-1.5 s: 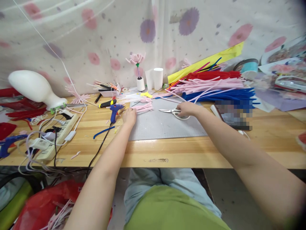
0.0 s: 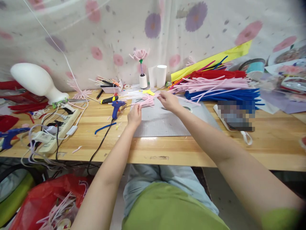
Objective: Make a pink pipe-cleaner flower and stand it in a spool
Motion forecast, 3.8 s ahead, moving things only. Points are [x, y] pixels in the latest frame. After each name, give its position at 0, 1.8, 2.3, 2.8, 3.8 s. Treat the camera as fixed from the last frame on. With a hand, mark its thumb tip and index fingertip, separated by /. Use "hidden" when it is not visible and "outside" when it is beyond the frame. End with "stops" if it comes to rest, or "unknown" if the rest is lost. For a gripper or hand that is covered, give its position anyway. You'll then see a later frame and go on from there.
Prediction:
short pink pipe-cleaner piece: [142, 104] [144, 109] [152, 111] stops
long pink pipe cleaner: [158, 96] hidden [158, 110] [157, 109] [155, 108]
long pink pipe cleaner: [186, 100] [178, 110] stops
left hand: [140, 106]/[142, 107] [143, 111]/[144, 111] [158, 116]/[159, 119] [160, 121]/[160, 121] [158, 118]/[157, 119]

